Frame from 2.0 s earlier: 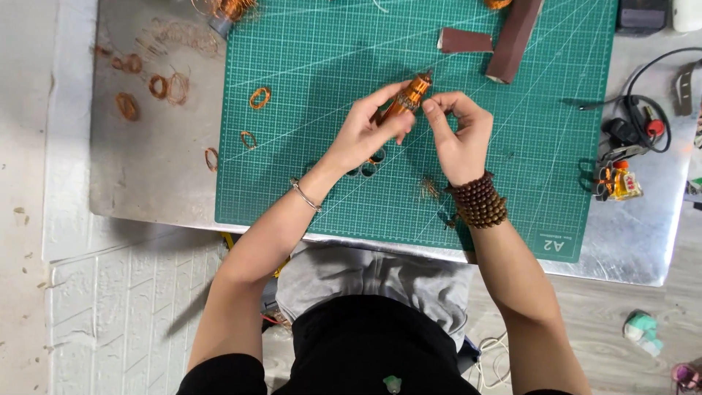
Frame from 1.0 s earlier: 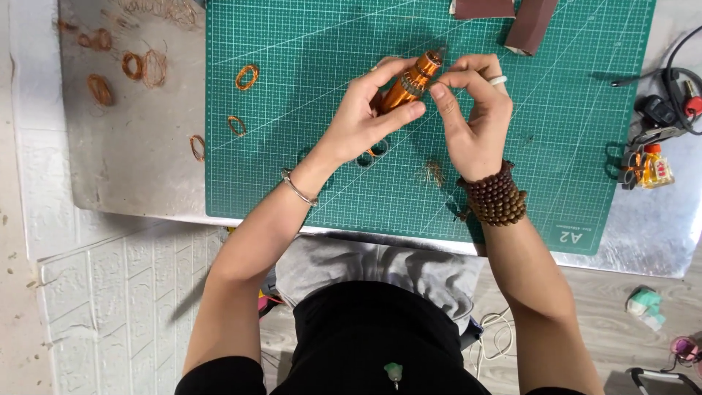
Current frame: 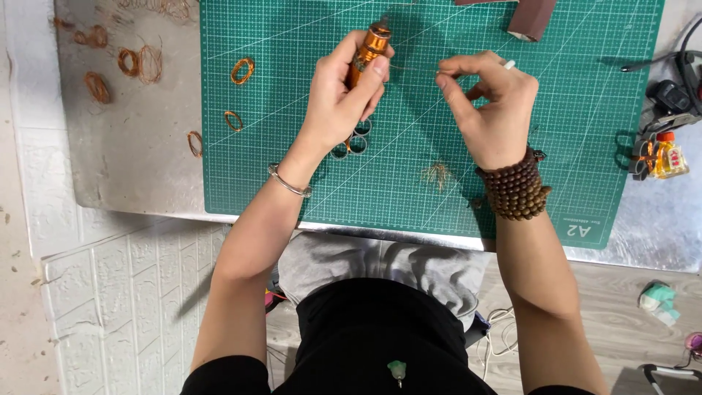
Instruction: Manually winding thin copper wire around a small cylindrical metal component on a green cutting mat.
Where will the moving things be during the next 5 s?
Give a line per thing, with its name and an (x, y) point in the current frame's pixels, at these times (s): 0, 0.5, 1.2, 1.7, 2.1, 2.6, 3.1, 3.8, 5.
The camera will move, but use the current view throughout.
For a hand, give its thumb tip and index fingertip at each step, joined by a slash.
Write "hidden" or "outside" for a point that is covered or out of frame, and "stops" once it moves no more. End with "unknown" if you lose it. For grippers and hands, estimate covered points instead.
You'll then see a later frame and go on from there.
copper-wound metal cylinder: (367, 57) (342, 40) (382, 72) (386, 77) (399, 89) (396, 82) (422, 83) (424, 85) (417, 85)
thin copper wire strand: (438, 170) (449, 145) (470, 111) (486, 84) (458, 95) (420, 110) (437, 90) (439, 89) (495, 66)
left hand: (385, 60)/(391, 59) (360, 39)/(368, 44) (401, 77)/(400, 70) (404, 85)/(400, 76) (417, 99)/(411, 83) (416, 94)/(420, 86) (416, 100)/(433, 62) (415, 92)/(435, 64) (410, 88)/(433, 65)
right hand: (439, 71)/(441, 66) (513, 45)/(507, 48) (447, 64)/(447, 37) (536, 53)/(537, 51) (461, 83)/(441, 59) (422, 96)/(430, 99) (437, 89)/(445, 99) (440, 87)/(447, 94) (437, 93)/(443, 97)

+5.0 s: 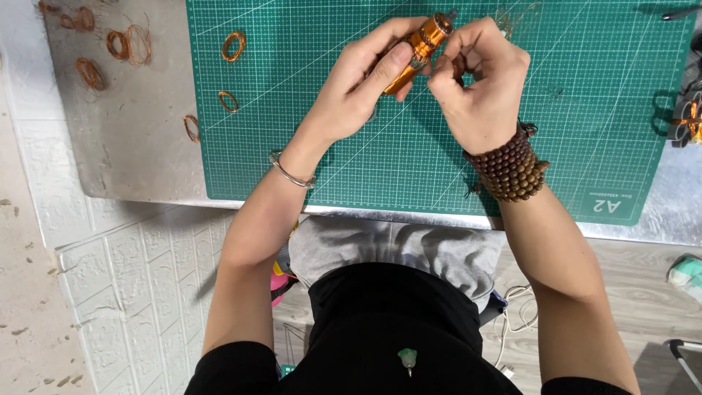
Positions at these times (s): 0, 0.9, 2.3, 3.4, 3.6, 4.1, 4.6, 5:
copper-wound metal cylinder: (417, 49) (412, 49) (417, 38) (414, 41) (418, 40) (419, 37) (419, 35) (411, 43)
thin copper wire strand: (509, 22) (446, 37) (441, 47) (434, 47) (434, 47) (437, 46) (439, 40) outside
left hand: (408, 53)/(436, 24) (422, 78)/(433, 19) (418, 63)/(415, 25) (423, 65)/(421, 19) (413, 54)/(427, 17) (411, 53)/(422, 6) (426, 63)/(424, 12) (433, 70)/(428, 10)
right hand: (442, 58)/(449, 62) (441, 58)/(449, 60) (444, 53)/(453, 58) (437, 45)/(442, 55) (436, 47)/(442, 57) (439, 44)/(444, 53) stops

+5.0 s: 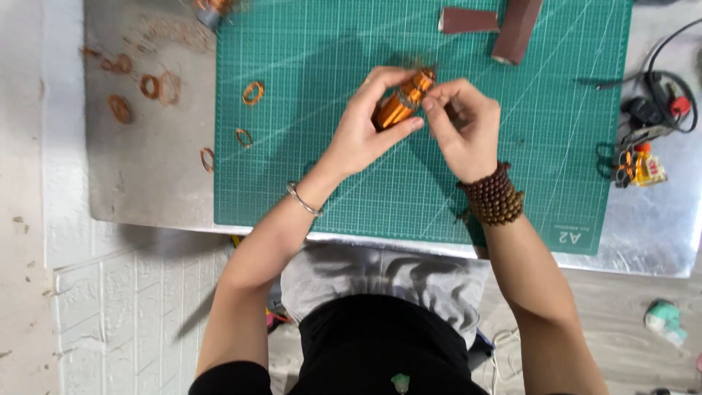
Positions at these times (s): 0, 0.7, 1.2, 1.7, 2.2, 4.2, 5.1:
thin copper wire strand: (415, 64) (419, 66) (423, 101) (422, 102) (421, 104) (417, 125) (418, 125)
left hand: (421, 121)/(417, 77) (414, 114)/(409, 82) (413, 117)/(406, 89) (409, 111)/(409, 84) (398, 98)/(412, 75) (413, 112)/(415, 99) (413, 111)/(417, 97)

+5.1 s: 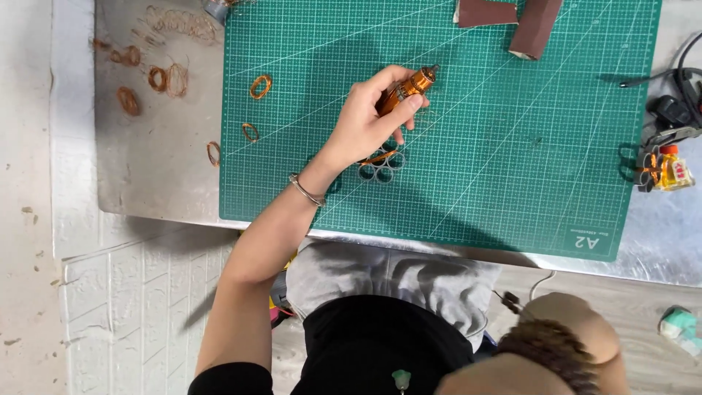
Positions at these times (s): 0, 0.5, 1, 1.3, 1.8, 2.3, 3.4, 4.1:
thin copper wire strand: (426, 116) (425, 120) (427, 118) (425, 117) (423, 116) (423, 117) (447, 178) (451, 171)
left hand: (420, 101)/(425, 87) (419, 103)/(423, 90) (422, 101)/(426, 89) (421, 102)/(425, 87) (418, 102)/(422, 87) (417, 102)/(421, 87) (404, 90)/(422, 68) (411, 99)/(426, 67)

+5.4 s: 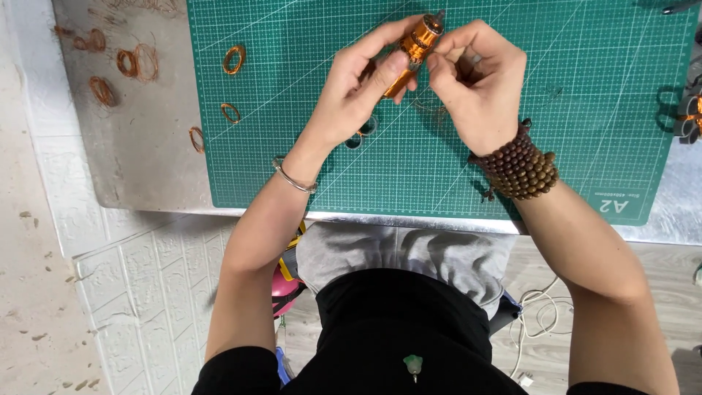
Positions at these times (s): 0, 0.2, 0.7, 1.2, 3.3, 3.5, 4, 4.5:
copper-wound metal cylinder: (410, 56) (408, 57) (407, 62) (402, 59) (308, 15) (358, 43) (392, 61) (392, 56)
thin copper wire strand: (434, 111) (434, 112) (432, 71) (430, 65) (481, 20) (496, 49) (532, 118) hidden
left hand: (408, 62)/(423, 21) (420, 79)/(425, 24) (421, 72)/(433, 36) (404, 63)/(424, 29) (318, 16)/outside (375, 46)/(377, 19) (412, 65)/(406, 27) (412, 62)/(404, 28)
right hand: (428, 55)/(435, 62) (431, 61)/(438, 65) (427, 68)/(440, 76) (434, 68)/(439, 75) (524, 16)/outside (469, 47)/(457, 9) (419, 64)/(420, 50) (434, 59)/(432, 9)

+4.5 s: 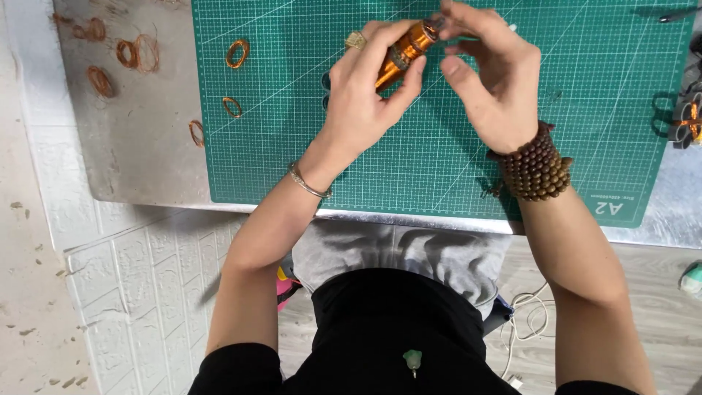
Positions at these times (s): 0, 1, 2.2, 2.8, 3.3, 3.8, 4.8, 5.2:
copper-wound metal cylinder: (403, 54) (444, 58) (412, 53) (415, 56) (416, 60) (439, 62) (422, 61) (429, 63)
left hand: (422, 60)/(416, 26) (434, 66)/(443, 42) (412, 48)/(424, 39) (415, 51)/(427, 50) (428, 72)/(420, 37) (431, 62)/(432, 45) (425, 59)/(419, 38) (442, 66)/(428, 35)
right hand: (445, 57)/(444, 7) (442, 61)/(431, 34) (431, 59)/(433, 73) (432, 53)/(436, 66) (432, 60)/(433, 24) (438, 72)/(431, 58) (425, 65)/(429, 63) (433, 66)/(450, 69)

